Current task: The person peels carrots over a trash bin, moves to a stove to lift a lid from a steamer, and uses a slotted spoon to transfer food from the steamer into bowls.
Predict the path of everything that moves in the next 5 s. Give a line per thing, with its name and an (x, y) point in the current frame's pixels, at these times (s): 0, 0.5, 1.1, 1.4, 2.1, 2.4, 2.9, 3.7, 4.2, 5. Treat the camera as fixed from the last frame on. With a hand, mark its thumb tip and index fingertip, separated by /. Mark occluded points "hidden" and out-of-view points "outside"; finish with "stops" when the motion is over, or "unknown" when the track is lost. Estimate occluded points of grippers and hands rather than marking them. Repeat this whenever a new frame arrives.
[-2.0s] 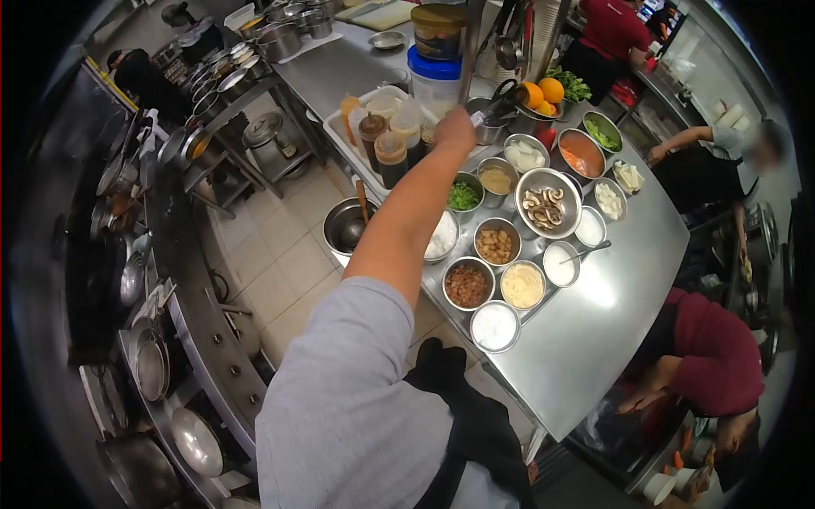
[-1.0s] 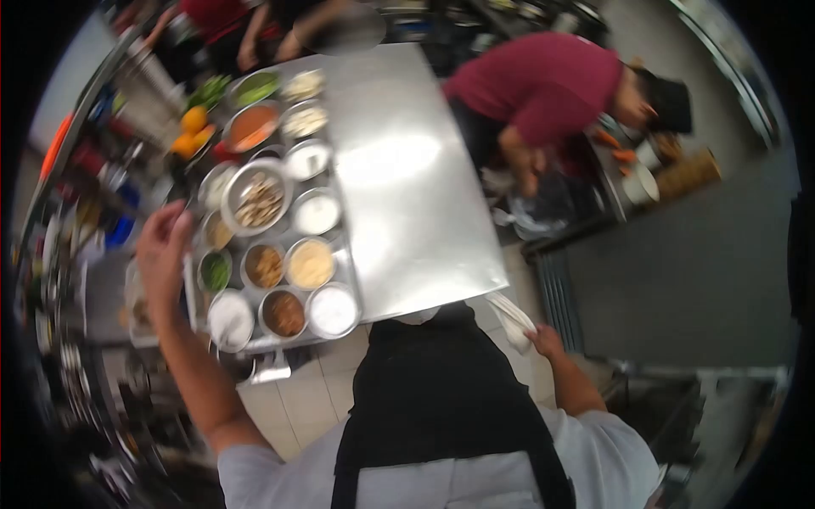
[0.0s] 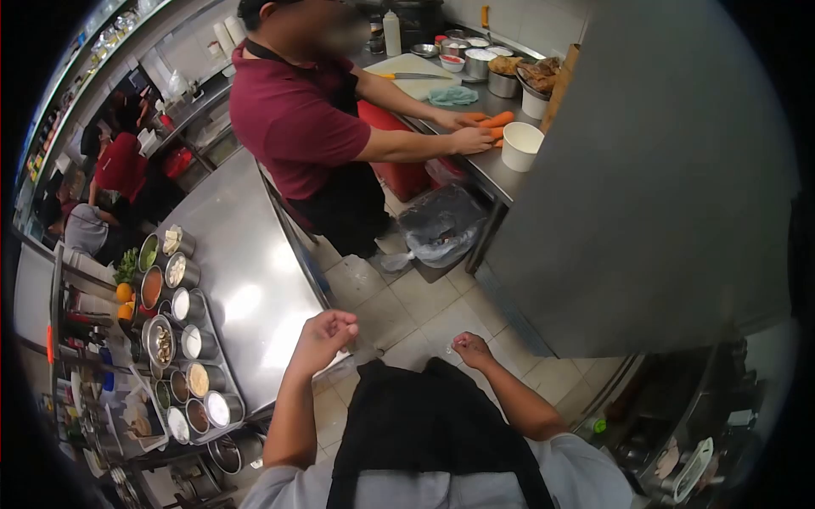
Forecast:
short thick carrot: (494, 132) (494, 132) (494, 132) (490, 131) (435, 104) (412, 103) (412, 153) (415, 179) (411, 205) (414, 221)
metal vegetable peeler: hidden (488, 130) (488, 130) (488, 130) (491, 130) (486, 135) (440, 173) (432, 184) (414, 204) (431, 219)
left hand: (354, 324)/(354, 317) (455, 142)/(454, 142) (505, 123)/(502, 120) (486, 117)/(485, 122) (430, 87)/(445, 95) (407, 89)/(418, 95) (408, 135)/(418, 145) (412, 160)/(421, 170) (408, 185)/(416, 194) (411, 203)/(419, 211)
right hand: (451, 344)/(455, 341) (473, 280)/(477, 280) (437, 188)/(442, 187) (454, 157)/(456, 158) (471, 128)/(484, 120) (467, 133)/(478, 133) (436, 165)/(440, 167) (432, 172)/(436, 176) (416, 190)/(424, 205) (433, 203)/(437, 221)

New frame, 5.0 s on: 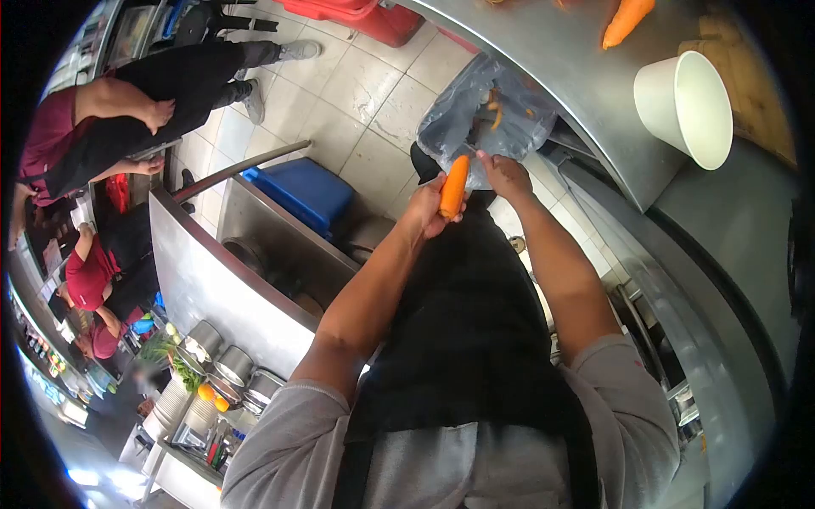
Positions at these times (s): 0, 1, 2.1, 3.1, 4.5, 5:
short thick carrot: (455, 186) (454, 187) (441, 167) (444, 177) (451, 175) (451, 179)
metal vegetable peeler: (476, 153) (473, 151) (440, 182) (471, 151) (451, 184) (451, 185)
left hand: (443, 169)/(463, 180) (444, 169)/(466, 181) (427, 156)/(447, 162) (435, 160)/(459, 170) (439, 157)/(462, 168) (439, 163)/(460, 171)
right hand: (480, 146)/(490, 164) (477, 152)/(489, 168) (445, 182)/(466, 191) (473, 146)/(483, 162) (458, 184)/(474, 192) (457, 183)/(473, 194)

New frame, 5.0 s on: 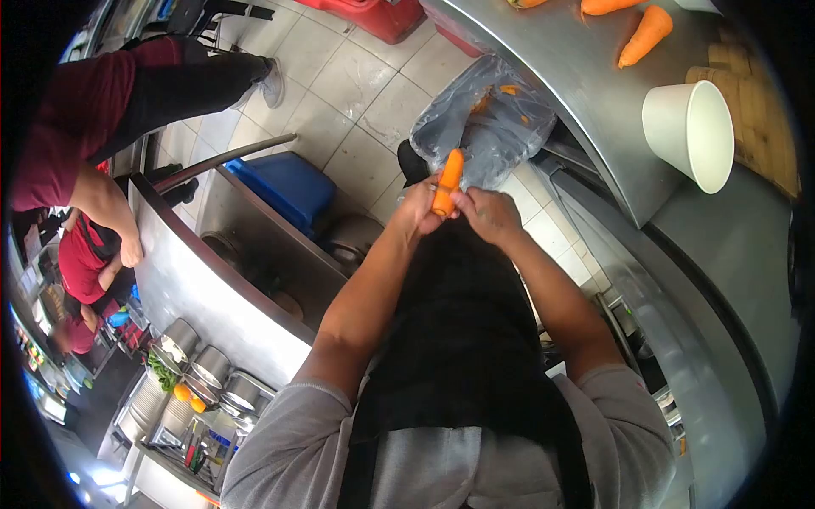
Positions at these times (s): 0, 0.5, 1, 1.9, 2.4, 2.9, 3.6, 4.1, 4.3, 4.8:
short thick carrot: (448, 183) (449, 194) (454, 202) (451, 204) (451, 205) (445, 204) (447, 199) (455, 211) (460, 221) (472, 191)
metal vegetable peeler: (450, 190) (467, 168) (470, 174) (484, 165) (472, 175) (482, 165) (495, 180) (500, 184) (494, 180) (500, 171)
left hand: (437, 166)/(457, 175) (441, 175)/(460, 188) (456, 184)/(459, 191) (450, 184)/(463, 201) (444, 183)/(464, 197) (437, 187)/(458, 196) (428, 172)/(459, 179) (473, 192)/(465, 181) (481, 217)/(475, 204) (485, 206)/(471, 189)
right hand: (456, 188)/(469, 199) (472, 166)/(483, 184) (472, 171)/(487, 186) (489, 163)/(495, 182) (475, 173)/(486, 189) (487, 163)/(495, 178) (474, 178)/(474, 182) (501, 184)/(505, 191) (499, 177)/(510, 184) (504, 172)/(512, 179)

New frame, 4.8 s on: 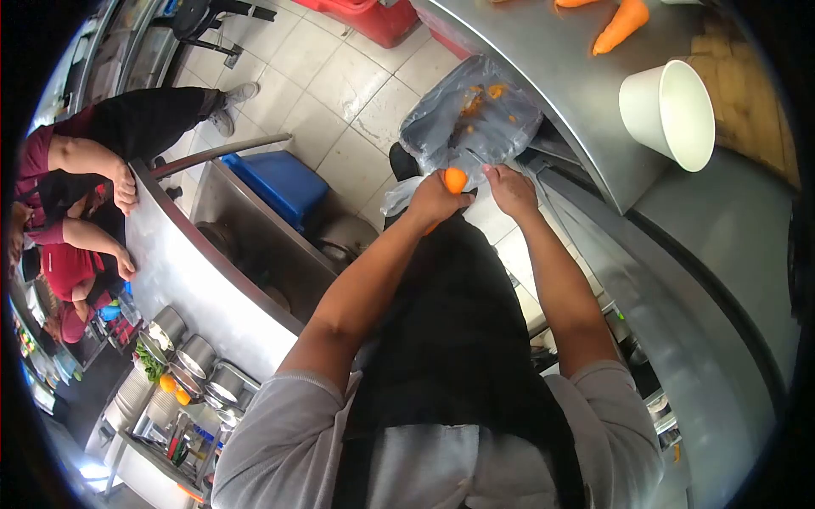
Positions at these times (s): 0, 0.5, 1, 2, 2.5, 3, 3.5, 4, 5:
short thick carrot: (455, 182) (451, 191) (445, 189) (441, 189) (445, 201) (444, 204) (445, 198) (442, 196) (446, 209)
metal vegetable peeler: (483, 163) (481, 168) (465, 173) (467, 176) (475, 166) (476, 173) (451, 200) (445, 223) (468, 165)
left hand: (467, 196)/(454, 181) (471, 199)/(458, 184) (460, 192)/(444, 174) (460, 191)/(441, 183) (465, 197)/(447, 184) (452, 181)/(457, 185) (417, 163)/(446, 156) (393, 165)/(439, 156) (448, 173)/(453, 179)
right hand: (485, 162)/(495, 172) (485, 167)/(495, 176) (473, 172)/(482, 180) (470, 173)/(481, 179) (483, 174)/(492, 184) (480, 173)/(491, 181) (457, 204)/(470, 202) (455, 224)/(469, 218) (470, 162)/(483, 172)

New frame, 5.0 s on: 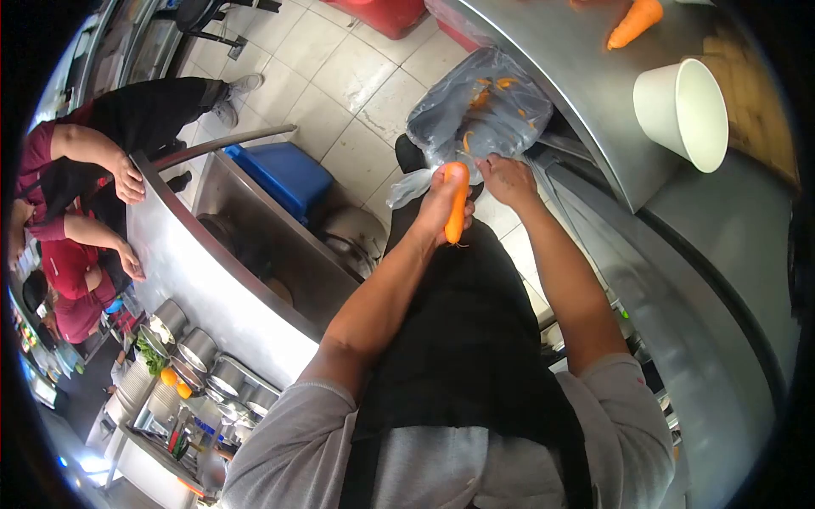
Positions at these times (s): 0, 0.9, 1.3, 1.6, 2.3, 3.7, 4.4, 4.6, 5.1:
short thick carrot: (456, 202) (460, 180) (442, 55) outside outside hidden hidden hidden hidden
long carrot with dark stem end: outside outside outside outside (456, 130) (446, 171) (445, 171) (441, 159) (442, 167)
metal vegetable peeler: (478, 158) (478, 173) (485, 195) (489, 181) (484, 166) (470, 134) (473, 132) (444, 174) (458, 167)
left hand: (458, 166)/(463, 172) (458, 189)/(447, 176) (458, 78)/(423, 46) outside (457, 114)/(479, 132) (438, 149)/(456, 161) (437, 150)/(457, 161) (432, 141)/(450, 145) (430, 147)/(448, 158)
right hand: (480, 155)/(492, 165) (488, 170)/(496, 180) (492, 195)/(499, 199) (492, 185)/(502, 192) (498, 176)/(504, 178) (474, 134)/(481, 145) (479, 133)/(485, 144) (453, 173)/(461, 182) (462, 159)/(470, 172)

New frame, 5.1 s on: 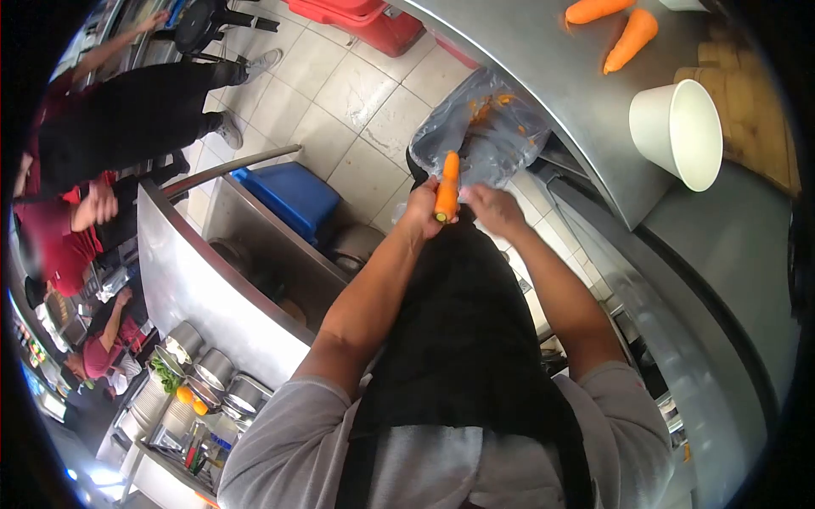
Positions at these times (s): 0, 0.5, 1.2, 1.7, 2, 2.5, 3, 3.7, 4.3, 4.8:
long carrot with dark stem end: (447, 187) (451, 177) (469, 194) (451, 178) (448, 186) (452, 182) (455, 194) (455, 201) stops
metal vegetable peeler: (462, 192) (454, 163) (487, 159) (454, 201) (459, 160) (476, 180) (482, 156) (476, 162) (469, 162) (466, 164)
left hand: (435, 172)/(452, 182) (444, 174)/(456, 179) (468, 199)/(472, 190) (439, 171)/(456, 177) (444, 175)/(457, 182) (444, 171)/(459, 179) (445, 183)/(461, 192) (445, 188)/(464, 195) (441, 188)/(457, 197) (439, 185)/(461, 195)
right hand: (466, 185)/(473, 196) (458, 166)/(467, 176) (492, 159)/(504, 169) (463, 202)/(472, 207) (467, 158)/(478, 169) (481, 176)/(487, 186) (486, 157)/(494, 168) (479, 164)/(487, 175) (473, 161)/(484, 171) (472, 160)/(482, 172)

